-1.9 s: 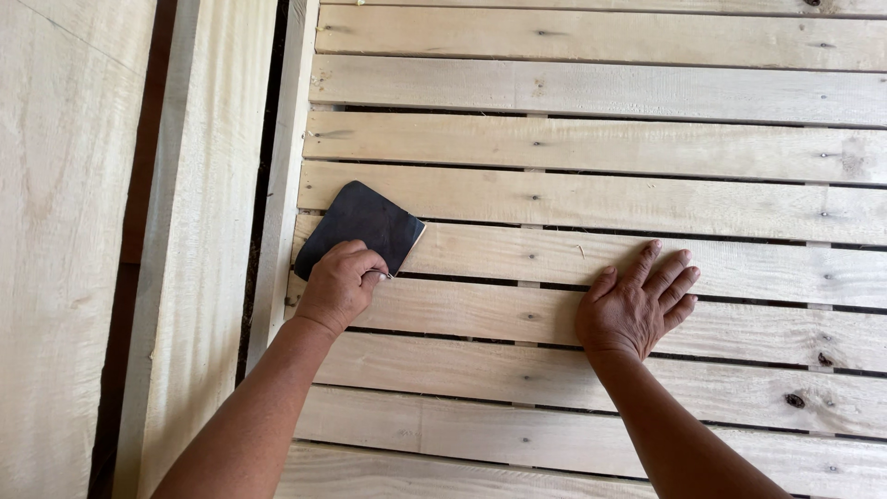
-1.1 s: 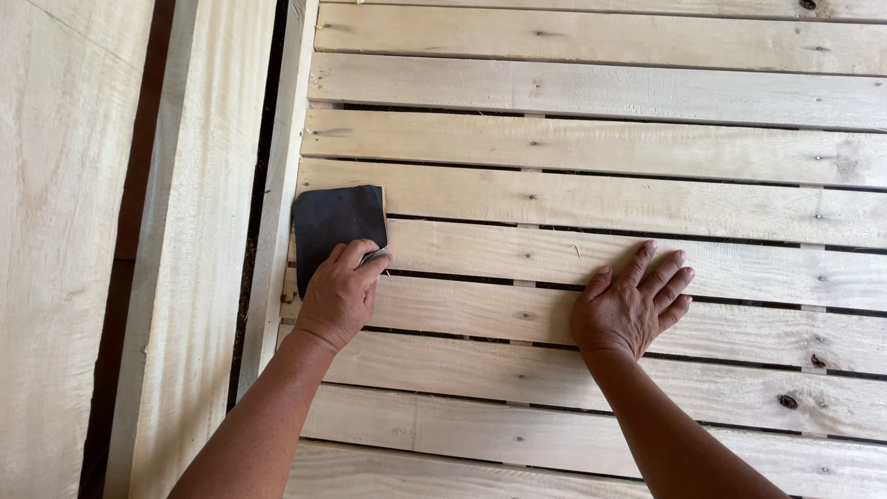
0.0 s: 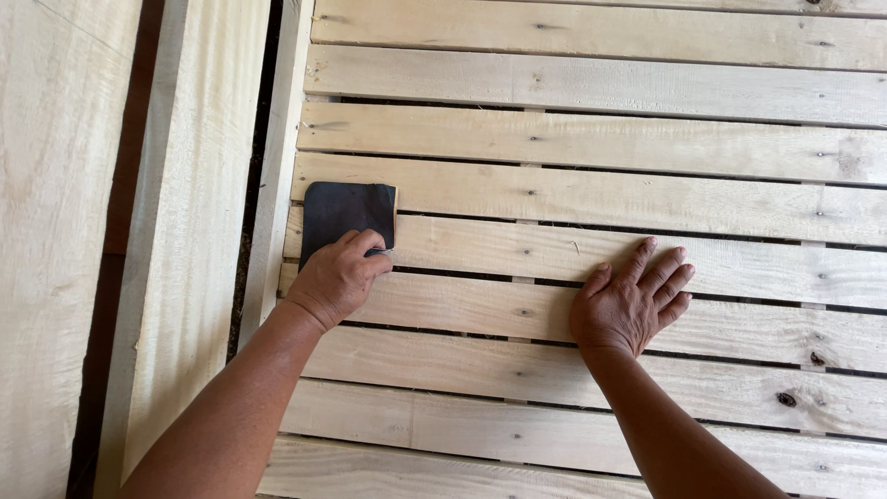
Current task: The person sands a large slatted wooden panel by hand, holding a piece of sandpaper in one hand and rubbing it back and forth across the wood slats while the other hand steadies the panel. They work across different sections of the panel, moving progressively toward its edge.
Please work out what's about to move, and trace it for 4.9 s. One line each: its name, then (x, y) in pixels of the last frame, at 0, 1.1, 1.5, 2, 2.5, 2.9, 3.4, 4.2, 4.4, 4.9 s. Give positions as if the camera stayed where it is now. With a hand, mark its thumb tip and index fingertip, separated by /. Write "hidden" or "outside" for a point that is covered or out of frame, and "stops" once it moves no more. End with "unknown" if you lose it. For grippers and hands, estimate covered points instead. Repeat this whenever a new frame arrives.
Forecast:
dark folded sandpaper: (346, 230) (349, 230) (404, 234) (367, 225) (419, 228) (578, 240) (616, 243) (568, 237) (647, 254) (549, 236)
left hand: (378, 266)/(385, 268) (382, 243)/(380, 231) (415, 279)/(433, 259) (348, 275)/(368, 267) (406, 275)/(433, 264) (572, 283)/(584, 282) (625, 285)/(639, 278) (561, 281)/(585, 248) (657, 306)/(682, 274) (571, 263)/(561, 222)

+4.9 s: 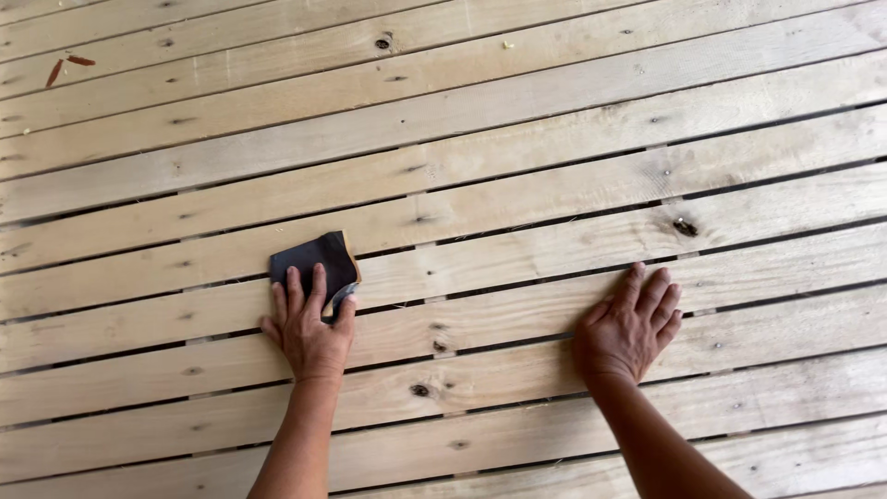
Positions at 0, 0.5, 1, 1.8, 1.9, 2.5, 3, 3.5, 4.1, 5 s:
dark folded sandpaper: (315, 277) (396, 268) (508, 250) (362, 281) (322, 292) (433, 266) (315, 291) (508, 229) (526, 218) (625, 205)
left hand: (349, 295)/(321, 263) (439, 286)/(390, 243) (532, 287)/(522, 253) (392, 302)/(399, 276) (355, 324)/(360, 296) (440, 306)/(457, 298) (336, 313)/(313, 289) (518, 261)/(518, 222) (549, 237)/(551, 194) (649, 233)/(659, 185)
right hand: (610, 296)/(643, 262) (618, 279)/(648, 237) (660, 262)/(689, 221) (666, 263)/(696, 222) (667, 263)/(696, 222) (668, 265)/(697, 225) (668, 264)/(698, 223) (660, 270)/(691, 229) (721, 230)/(775, 202) (713, 238)/(765, 209)

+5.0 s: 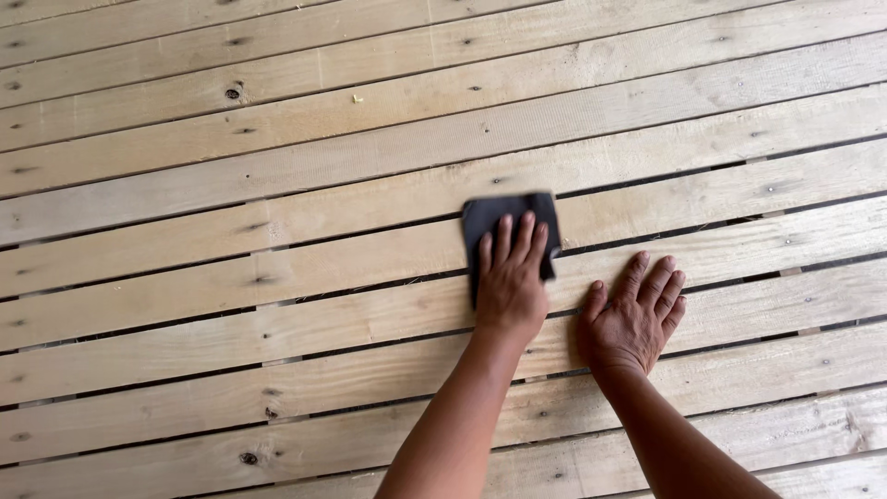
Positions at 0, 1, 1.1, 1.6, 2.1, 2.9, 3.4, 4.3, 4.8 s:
dark folded sandpaper: (511, 247) (445, 224) (463, 269) (461, 262) (454, 246) (462, 256) (472, 265) (473, 300) (461, 305)
left hand: (534, 276)/(544, 228) (475, 255)/(474, 204) (484, 285)/(487, 234) (482, 280)/(489, 231) (479, 270)/(484, 221) (480, 279)/(492, 232) (489, 288)/(501, 240) (487, 317)/(503, 271) (474, 325)/(494, 283)

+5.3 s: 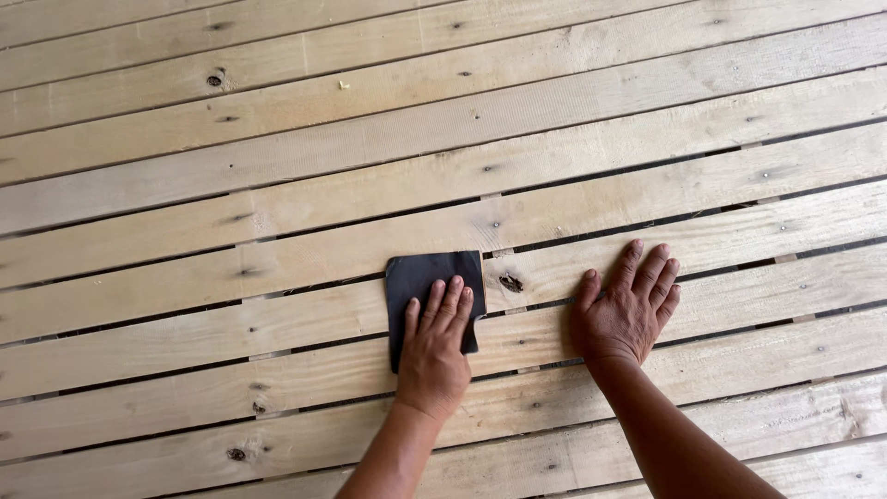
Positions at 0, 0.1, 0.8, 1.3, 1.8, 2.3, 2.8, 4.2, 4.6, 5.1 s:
dark folded sandpaper: (434, 306) (422, 264) (376, 219) (350, 222) (318, 235) (297, 251) (284, 251) (397, 301) (499, 308) (473, 309)
left hand: (455, 324)/(468, 271) (439, 284)/(452, 236) (411, 251)/(408, 202) (388, 248)/(379, 200) (357, 260)/(347, 211) (340, 273)/(327, 226) (327, 270)/(313, 227) (413, 319)/(430, 279) (506, 338)/(522, 296) (480, 338)/(481, 291)
right hand: (591, 269)/(644, 239) (592, 270)/(644, 240) (593, 269)/(645, 239) (595, 268)/(648, 237) (596, 267)/(648, 238) (601, 267)/(653, 238) (602, 265)/(655, 236) (601, 268)/(650, 237) (598, 265)/(646, 235) (583, 258)/(627, 227)

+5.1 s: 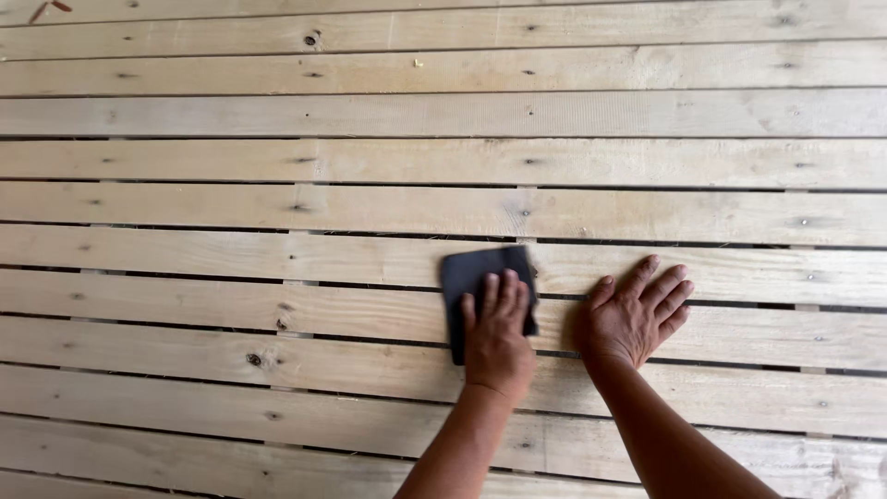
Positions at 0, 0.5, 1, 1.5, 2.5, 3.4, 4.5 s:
dark folded sandpaper: (489, 301) (420, 276) (387, 261) (426, 262) (381, 258) (502, 259) (516, 252)
left hand: (489, 330)/(500, 286) (450, 288)/(453, 253) (411, 289)/(426, 274) (433, 295)/(444, 299) (394, 295)/(407, 294) (492, 295)/(509, 296) (523, 277)/(539, 266)
right hand: (607, 276)/(659, 256) (596, 276)/(640, 251) (605, 279)/(652, 254) (614, 284)/(661, 258) (615, 284)/(662, 260) (618, 281)/(666, 257) (609, 284)/(656, 259)

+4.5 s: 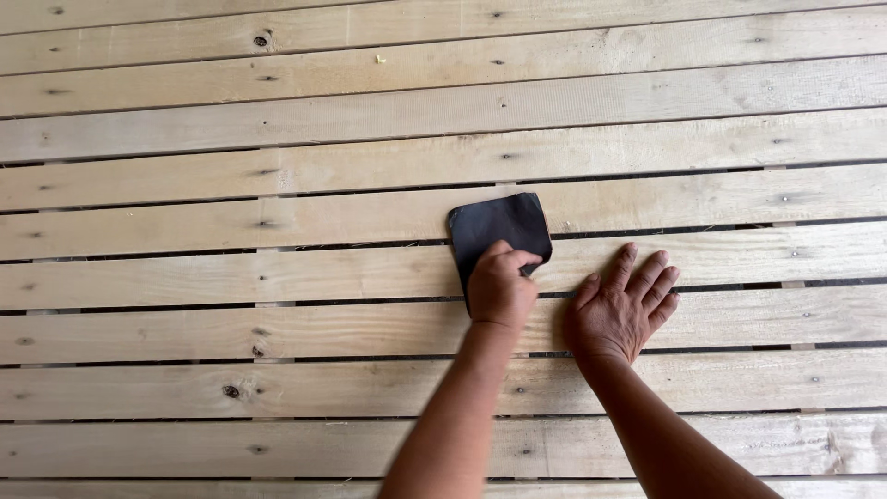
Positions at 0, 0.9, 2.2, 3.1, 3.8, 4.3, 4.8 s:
dark folded sandpaper: (499, 247) (358, 237) (524, 206) (662, 235) (547, 214) (524, 214) (515, 231)
left hand: (509, 271)/(523, 259) (395, 251)/(391, 232) (551, 238)/(566, 184) (660, 258)/(673, 211) (562, 248)/(569, 193) (545, 247)/(547, 197) (529, 261)/(537, 210)
right hand: (594, 273)/(638, 243) (579, 277)/(622, 247) (730, 254)/(789, 231) stops

